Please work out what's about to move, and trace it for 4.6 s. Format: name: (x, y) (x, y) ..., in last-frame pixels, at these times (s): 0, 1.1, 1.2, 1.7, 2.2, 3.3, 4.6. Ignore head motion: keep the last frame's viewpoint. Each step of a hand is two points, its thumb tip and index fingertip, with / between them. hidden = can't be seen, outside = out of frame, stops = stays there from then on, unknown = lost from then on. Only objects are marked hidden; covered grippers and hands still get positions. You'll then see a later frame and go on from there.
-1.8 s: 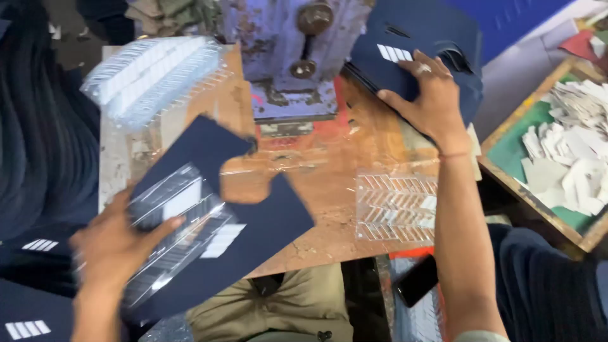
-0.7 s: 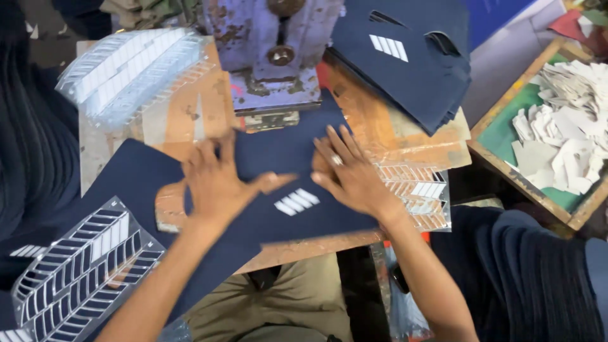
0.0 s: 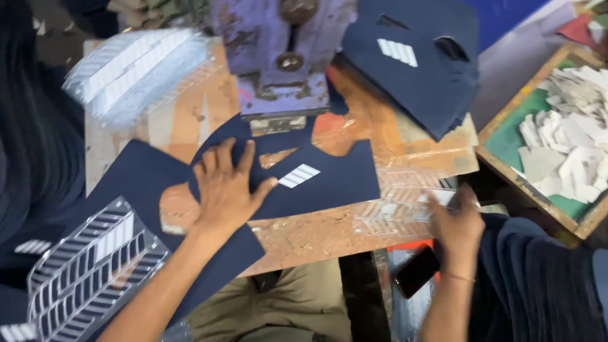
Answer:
navy shoe upper with white stripes: (138, 255) (138, 255) (138, 255) (138, 255) (138, 255) (161, 278) (54, 303)
navy shoe upper with white stripes: (285, 166) (281, 168) (282, 168) (281, 169) (283, 169) (271, 169) (294, 161)
clear stripe transfer sheet, nearly empty: (93, 274) (93, 274) (93, 274) (93, 274) (93, 274) (133, 339) hidden
clear stripe transfer sheet, nearly empty: (409, 202) (251, 139) (252, 141) stops
left hand: (274, 182)/(249, 143) (272, 199)/(257, 165) (268, 189)/(243, 149) (261, 191)/(245, 158) (264, 191)/(247, 159) (104, 249)/(129, 243) (127, 104)/(59, 90)
right hand: (431, 196)/(458, 190) (305, 131)/(307, 120) (309, 139)/(310, 123) (305, 136)/(308, 122) (307, 136)/(309, 122) outside (365, 202)/(366, 197)

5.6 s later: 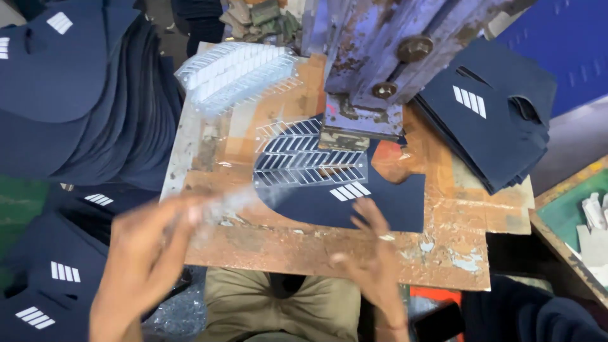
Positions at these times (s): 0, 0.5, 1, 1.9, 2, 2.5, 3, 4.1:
navy shoe upper with white stripes: (339, 179) (345, 179) (287, 197) (208, 223) stops
navy shoe upper with white stripes: (486, 103) (486, 103) (492, 100) (352, 219) (345, 193) (340, 174) (343, 176) (347, 169)
clear stripe transfer sheet, nearly empty: (309, 155) (318, 160) (260, 197) (180, 219) stops
clear transfer sheet with white stripes: (233, 201) (448, 239) (468, 240) (468, 240) (468, 240) (468, 240) (521, 274) (381, 143)
left hand: (194, 212)/(210, 196) (329, 150)/(303, 96) (272, 183)/(245, 141) (338, 212)/(315, 152) (333, 184)/(311, 133) (333, 163)/(302, 117) (324, 191)/(323, 159) (334, 189)/(325, 148)
right hand: (331, 251)/(369, 200) (475, 253)/(486, 259) (448, 131)/(476, 103) (378, 222)/(390, 188) (370, 193)/(379, 159) (376, 177)/(393, 147) (557, 292)/(576, 298) (415, 140)/(420, 129)

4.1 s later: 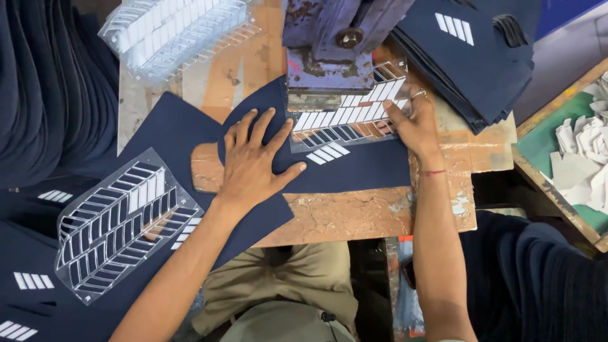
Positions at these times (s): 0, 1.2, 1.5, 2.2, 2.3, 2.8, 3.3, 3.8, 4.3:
navy shoe upper with white stripes: (166, 219) (195, 244) (194, 242) (121, 290) (56, 306) outside stops
navy shoe upper with white stripes: (315, 143) (309, 145) (317, 150) (317, 150) (323, 149) (319, 154) (324, 143) (332, 153) (322, 153)
clear stripe transfer sheet, nearly empty: (125, 224) (163, 259) (153, 264) hidden hidden hidden hidden hidden hidden
clear transfer sheet with white stripes: (350, 109) (350, 126) (350, 126) (350, 126) (350, 126) (350, 126) (350, 126) (350, 126) (357, 126)
clear transfer sheet with white stripes: hidden hidden hidden hidden hidden hidden (190, 38) (229, 167) (431, 198)
left hand: (303, 166)/(288, 121) (161, 234)/(133, 212) (159, 223)/(159, 199) (83, 309)/(63, 293) outside (118, 191)/(66, 167) (170, 62)/(125, 28) (151, 191)/(156, 179) (311, 129)/(269, 70)
right hand: (386, 103)/(390, 90) (363, 187)/(366, 175) (178, 201)/(170, 180) (368, 218)/(364, 206) (387, 196)/(390, 191) (386, 196)/(389, 190) (389, 191)/(392, 186) (347, 217)/(382, 170) (479, 201)/(488, 190)

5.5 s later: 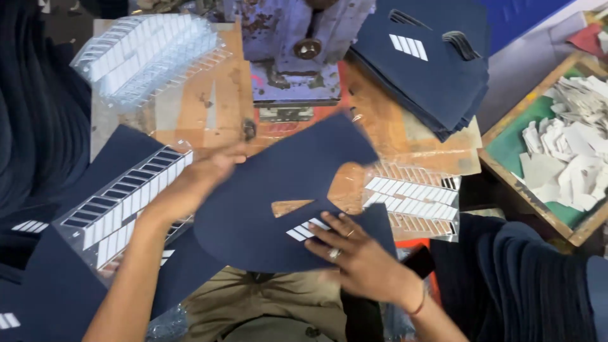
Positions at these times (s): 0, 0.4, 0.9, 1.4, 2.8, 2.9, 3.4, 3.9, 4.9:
navy shoe upper with white stripes: (128, 242) (128, 242) (128, 242) (128, 242) (128, 242) (128, 242) (128, 242) (135, 273) (240, 233)
navy shoe upper with white stripes: (295, 209) (283, 170) (277, 160) (282, 160) (281, 162) (281, 162) (281, 164) (282, 167) (268, 167)
clear transfer sheet with white stripes: (128, 209) (128, 209) (128, 209) (128, 209) (128, 209) (128, 209) (128, 209) (130, 241) (251, 208)
clear transfer sheet with white stripes: (410, 199) (410, 199) (410, 199) (439, 214) (304, 128) (303, 129) (291, 142) stops
left hand: (211, 152)/(239, 139) (273, 162)/(234, 113) (265, 151)/(228, 114) (268, 179)/(258, 144) (273, 189)/(257, 150) (272, 188)/(257, 150) (258, 250)/(240, 212) (96, 257)/(58, 244) (226, 158)/(220, 176)
right hand: (322, 274)/(309, 242) (315, 162)/(320, 127) (340, 175)/(364, 136) (493, 219)/(514, 208) (352, 116)/(353, 102) (351, 117)/(353, 103) (367, 198)/(370, 194) (361, 211)/(366, 205) (304, 214)/(314, 222)

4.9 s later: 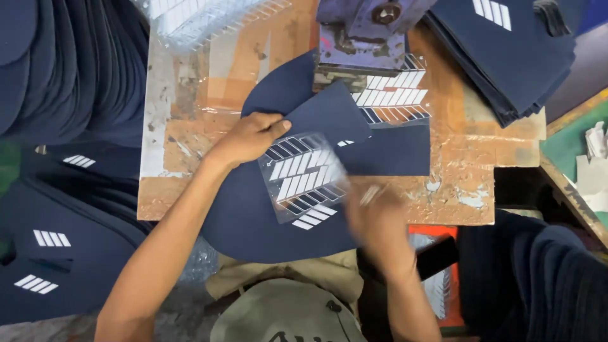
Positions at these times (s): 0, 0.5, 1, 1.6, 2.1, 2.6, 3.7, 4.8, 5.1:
navy shoe upper with white stripes: (295, 195) (272, 219) (56, 263) (76, 228) stops
navy shoe upper with white stripes: (347, 128) (347, 128) (347, 128) (348, 131) (211, 189) (197, 192) stops
navy shoe upper with white stripes: (505, 24) (505, 24) (505, 24) (505, 24) (531, 36) (348, 170) (342, 131) (351, 126) (351, 128)
clear transfer sheet with white stripes: (304, 176) (438, 180) (423, 176) (464, 198) (469, 201) (469, 201) (458, 203) (347, 103) (347, 105)
clear transfer sheet with white stripes: (385, 95) (385, 95) (385, 95) (388, 103) (223, 154) (203, 154) stops
left hand: (289, 123)/(278, 139) (234, 212)/(228, 176) (26, 271)/outside (335, 106)/(314, 57) (190, 174)/(152, 139) (262, 97)/(282, 99) (318, 146)/(302, 102) (318, 140)/(309, 99) (316, 138)/(307, 94)
right hand: (353, 192)/(362, 202) (472, 188)/(482, 189) (463, 184)/(468, 192) (516, 180)/(559, 157) (485, 74)/(511, 47) (378, 235)/(365, 205) (498, 214)/(510, 214) (401, 104)/(415, 87) (402, 105)/(415, 88)

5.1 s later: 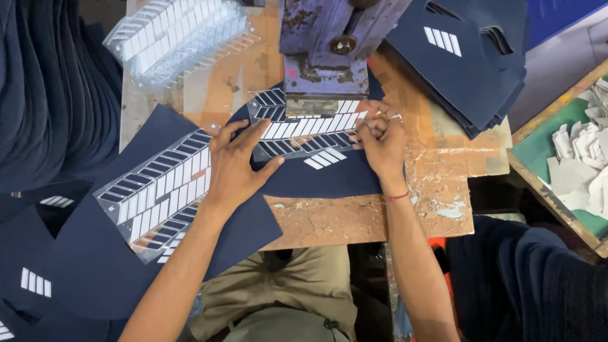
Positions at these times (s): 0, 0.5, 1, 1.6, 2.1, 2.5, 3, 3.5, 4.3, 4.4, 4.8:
navy shoe upper with white stripes: (157, 233) (157, 233) (186, 223) (253, 225) (266, 214) (84, 270) (34, 292) (34, 292) (34, 292) (34, 292) hidden
navy shoe upper with white stripes: (313, 147) (310, 147) (349, 139) (318, 143) (318, 143) (318, 143) (318, 143) (316, 153) (172, 215) stops
navy shoe upper with white stripes: (458, 44) (458, 44) (458, 44) (458, 44) (458, 44) (458, 44) (458, 44) (458, 44) (588, 91) (347, 169) (337, 164)
clear transfer sheet with white stripes: (309, 123) (305, 123) (324, 114) (324, 114) (324, 114) (324, 114) (324, 114) (316, 136) (143, 204) stops
clear transfer sheet with white stripes: (159, 195) (159, 195) (193, 186) (282, 199) (320, 265) (382, 183) (376, 176) (432, 202) (450, 195) stops
left hand: (280, 160)/(266, 119) (278, 162)/(264, 122) (172, 178)/(131, 152) (222, 184)/(224, 182) (248, 176)/(249, 164) (24, 326)/outside (128, 199)/(46, 186) (308, 130)/(283, 85) (223, 174)/(210, 120) (241, 149)/(247, 114) (311, 163)/(281, 104)
right hand: (360, 121)/(370, 103) (358, 121)/(367, 102) (403, 177)/(408, 175) (316, 185)/(333, 141) (369, 248)/(375, 237) (410, 188)/(415, 172) (375, 198)/(381, 176) (472, 190)/(509, 170) (485, 173)/(482, 149) (386, 228)/(368, 200) (351, 163)/(361, 126)

